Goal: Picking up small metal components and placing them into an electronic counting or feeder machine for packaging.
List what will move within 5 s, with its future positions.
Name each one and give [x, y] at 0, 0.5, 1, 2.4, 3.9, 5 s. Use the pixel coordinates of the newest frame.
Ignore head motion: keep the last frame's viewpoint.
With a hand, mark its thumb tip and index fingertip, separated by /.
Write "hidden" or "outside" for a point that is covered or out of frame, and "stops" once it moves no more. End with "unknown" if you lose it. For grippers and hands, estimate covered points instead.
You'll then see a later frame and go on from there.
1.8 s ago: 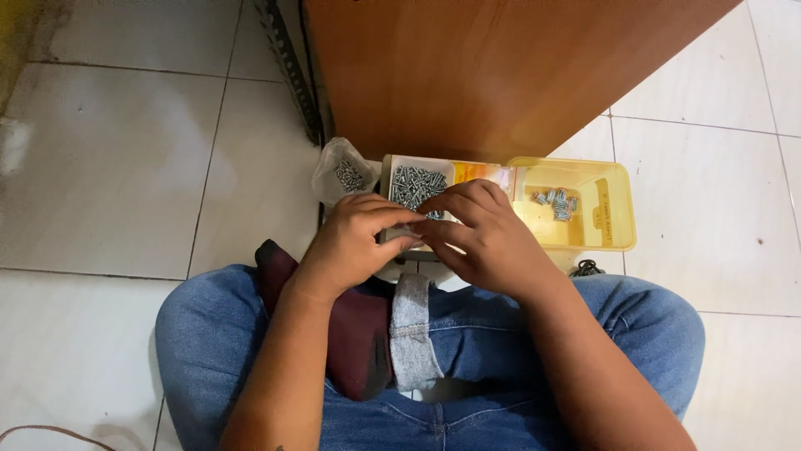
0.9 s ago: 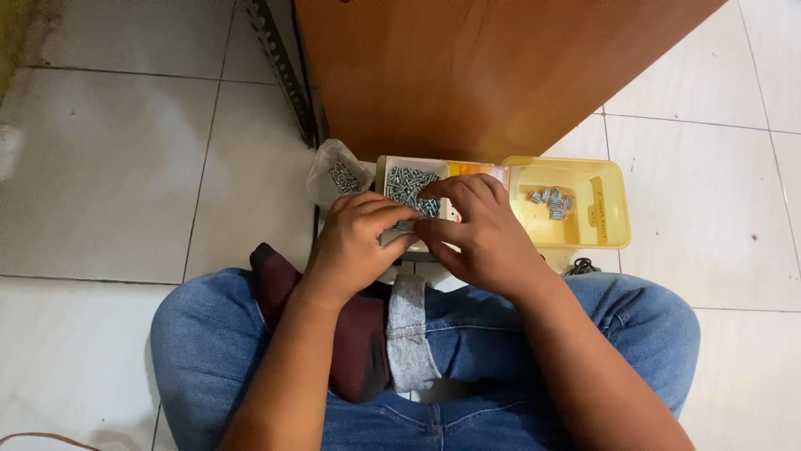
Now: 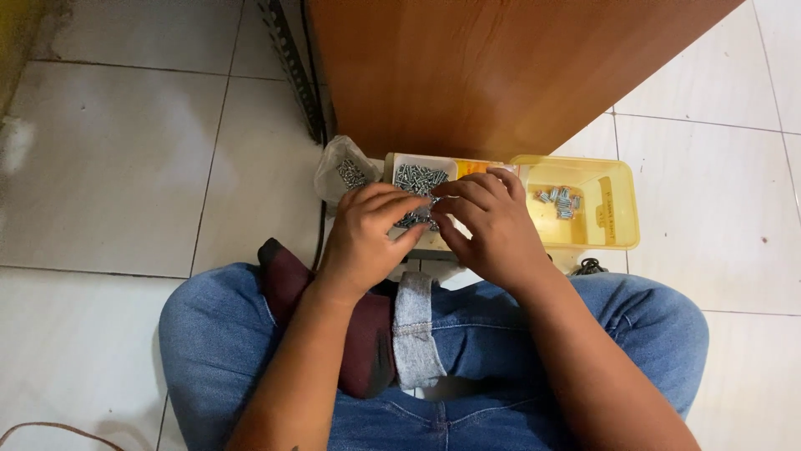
small silver screw: hidden hidden [479, 177] [459, 186] [431, 201] hidden
left hand: [424, 224]/[428, 201] [431, 209]/[434, 190] [418, 208]/[420, 181] [432, 217]/[432, 189] [423, 209]/[426, 193] [426, 210]/[428, 184]
right hand: [438, 216]/[435, 205] [434, 216]/[429, 210] [483, 183]/[480, 179] [455, 196]/[465, 179] [435, 209]/[429, 192] [434, 206]/[429, 195]

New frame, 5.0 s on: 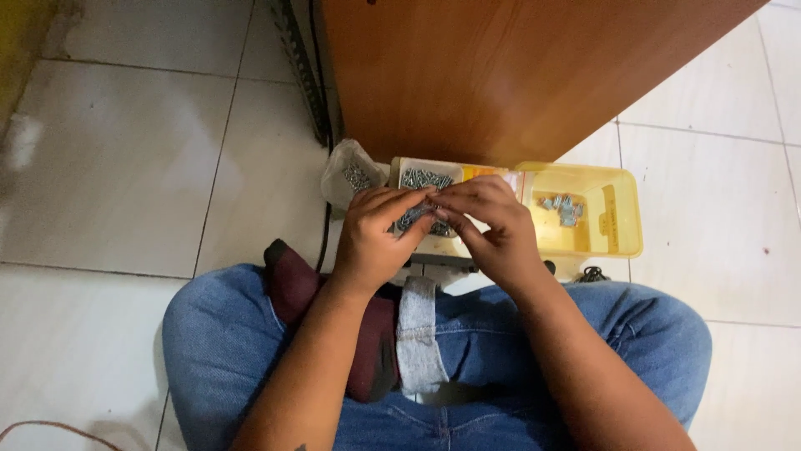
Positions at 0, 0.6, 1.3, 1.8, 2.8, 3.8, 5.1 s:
small clear plastic bag of screws: [414, 215] [432, 213] [420, 220] [423, 218] [430, 215] hidden [431, 218]
left hand: [430, 214]/[433, 189] [438, 210]/[444, 201] [441, 214]/[439, 199] [443, 217]/[442, 201] [444, 214]/[439, 195] [465, 248]/[473, 239] [438, 217]/[440, 203]
right hand: [438, 210]/[434, 199] [442, 210]/[437, 194] [451, 208]/[453, 199] [443, 215]/[448, 203] [449, 212]/[452, 198] [469, 198]/[464, 190] [437, 231]/[442, 213]

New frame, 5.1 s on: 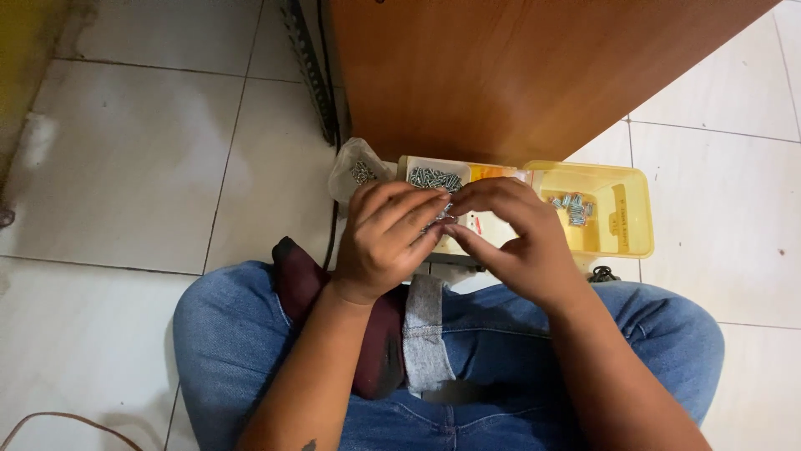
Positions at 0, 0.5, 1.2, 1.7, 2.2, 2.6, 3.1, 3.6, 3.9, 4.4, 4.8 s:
small clear plastic bag of screws: [441, 215] [445, 212] [424, 213] [423, 212] [431, 209] [434, 209] [436, 207] [432, 209] [427, 195] stops
left hand: [448, 214]/[450, 200] [443, 208]/[450, 195] [443, 205]/[439, 187] [446, 206]/[440, 185] [452, 204]/[446, 183] [453, 203]/[450, 182] [457, 200]/[452, 180] [452, 204]/[448, 183] [446, 201]/[437, 176] stops
right hand: [447, 228]/[452, 210] [448, 222]/[451, 219] [480, 213]/[488, 191] unknown

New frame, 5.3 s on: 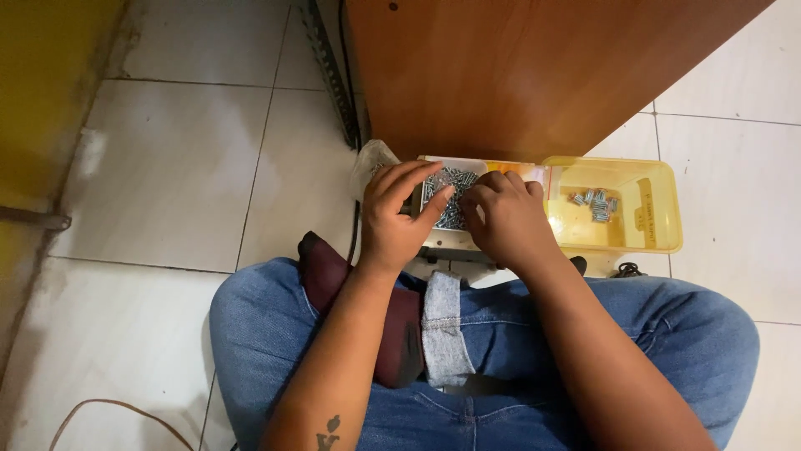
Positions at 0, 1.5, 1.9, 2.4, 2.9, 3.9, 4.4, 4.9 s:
small clear plastic bag of screws: [436, 183] [429, 198] [430, 203] [429, 196] [448, 209] [387, 179] [131, 249] hidden
left hand: [450, 187]/[440, 162] [444, 200]/[436, 175] [446, 204]/[438, 182] [446, 196]/[441, 175] [460, 213]/[463, 189] [392, 170]/[387, 154] [157, 252]/[151, 236] [181, 286]/[173, 274]
right hand: [469, 211]/[468, 205] [468, 224]/[467, 211] [467, 223]/[468, 216] [479, 205]/[485, 186] [481, 191]/[486, 178] [478, 198]/[486, 190] [485, 207]/[490, 202] [480, 199]/[489, 191]

